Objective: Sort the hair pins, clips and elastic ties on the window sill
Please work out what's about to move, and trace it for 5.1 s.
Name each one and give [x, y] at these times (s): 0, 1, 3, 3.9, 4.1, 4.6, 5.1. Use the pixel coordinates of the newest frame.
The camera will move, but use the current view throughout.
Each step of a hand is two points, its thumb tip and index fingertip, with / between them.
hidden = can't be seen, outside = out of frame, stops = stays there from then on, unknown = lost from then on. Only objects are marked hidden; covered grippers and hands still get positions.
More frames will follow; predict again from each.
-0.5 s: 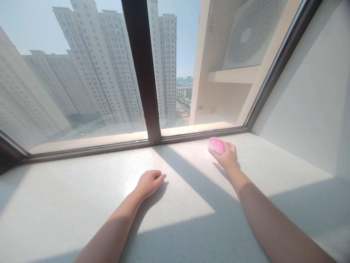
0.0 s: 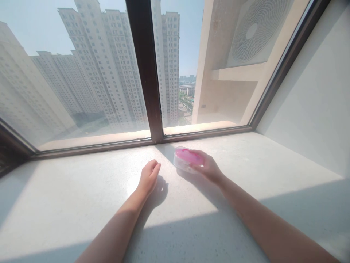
clear plastic box with pink handle: [188, 160] [172, 183] [175, 176] [173, 170] [173, 171] [175, 172] [166, 167]
pink oval tray: [189, 157] [171, 181] [175, 181] [171, 176] [172, 176] [174, 175] [177, 169]
left hand: [160, 164]/[159, 172] [167, 167]/[169, 170] [165, 169]/[170, 165] [162, 166]/[166, 164] [162, 168]/[166, 164] [165, 168]/[168, 165] [154, 162]/[158, 161]
right hand: [192, 165]/[191, 152] [177, 186]/[171, 177] [187, 164]/[183, 153] [175, 184]/[177, 188] [178, 183]/[178, 186] [181, 174]/[179, 169] [189, 171]/[184, 166]

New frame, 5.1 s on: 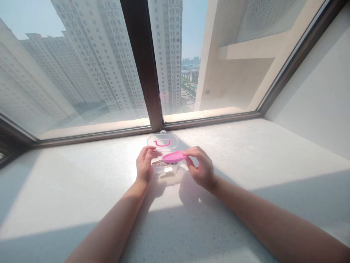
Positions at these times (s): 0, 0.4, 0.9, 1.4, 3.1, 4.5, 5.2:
clear plastic box with pink handle: [164, 155] [126, 144] [108, 161] [120, 157] hidden [139, 137] [139, 137]
pink oval tray: [174, 157] [174, 152] [172, 154] [172, 155] [170, 156] [139, 151] [139, 153]
black rectangular hair clip: hidden [133, 150] [108, 170] hidden [136, 164] stops
long gold hair clip: hidden [124, 155] hidden hidden [125, 168] stops
left hand: [151, 150]/[156, 149] [120, 144]/[117, 139] [106, 167]/[106, 160] [113, 168]/[125, 164] unknown
right hand: [189, 159]/[183, 155] [186, 155]/[181, 152] [184, 157]/[179, 154] [184, 157]/[178, 154] [181, 158]/[174, 155] [183, 155]/[181, 152] [184, 157]/[187, 168]

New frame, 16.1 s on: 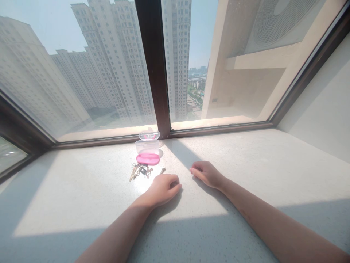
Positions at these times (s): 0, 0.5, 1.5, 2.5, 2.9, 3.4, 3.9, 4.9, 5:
clear plastic box with pink handle: [148, 144] [148, 144] [150, 141] [186, 148] [187, 149] [187, 151] stops
pink oval tray: [148, 159] [148, 159] [148, 159] [148, 159] [148, 159] [148, 159] [150, 158] [166, 169] [172, 172]
long gold hair clip: [133, 174] [133, 174] [133, 174] [133, 174] [133, 174] [133, 174] [143, 176] [171, 181] [176, 186]
left hand: [179, 185]/[177, 189] [174, 173]/[174, 179] [148, 146]/[151, 146] [192, 165]/[190, 160] [190, 166]/[189, 156] [188, 162]/[189, 152] [155, 152]/[154, 151] [165, 175]/[164, 165] [169, 178]/[167, 167]
right hand: [191, 169]/[197, 177] [191, 170]/[197, 177] [191, 168]/[196, 176] [195, 158]/[197, 147] [193, 165]/[198, 144] [195, 159]/[198, 145] [197, 155]/[199, 143] [194, 163]/[193, 157] [187, 177]/[182, 171]

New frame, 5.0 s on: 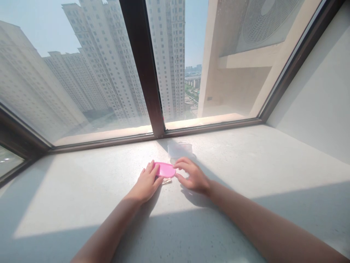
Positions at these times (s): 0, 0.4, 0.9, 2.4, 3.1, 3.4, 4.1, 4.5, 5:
black rectangular hair clip: [139, 170] [139, 170] [152, 186] [155, 184] [155, 185] [156, 186] [157, 188] [158, 189] hidden
bow-shaped metal hair clip: hidden [160, 189] [160, 189] [165, 182] [174, 174] [170, 182] [179, 169] [181, 161] [176, 164]
wavy metal hair clip: hidden hidden hidden [151, 178] [150, 180] [155, 179] [161, 172] [163, 171] [159, 174]
left hand: [163, 176]/[161, 166] [153, 171]/[154, 165] [154, 191]/[147, 192] [151, 177]/[149, 183] [155, 184]/[153, 186] [160, 179]/[158, 183] [169, 175]/[167, 179] [169, 172]/[168, 178] [167, 179]/[162, 181]
right hand: [178, 174]/[173, 168] [174, 191]/[166, 186] [174, 190]/[168, 187] [171, 189]/[164, 185] [175, 177]/[171, 172] [167, 190]/[165, 187] [171, 175]/[170, 174] [177, 165]/[173, 166] [174, 173]/[171, 170]

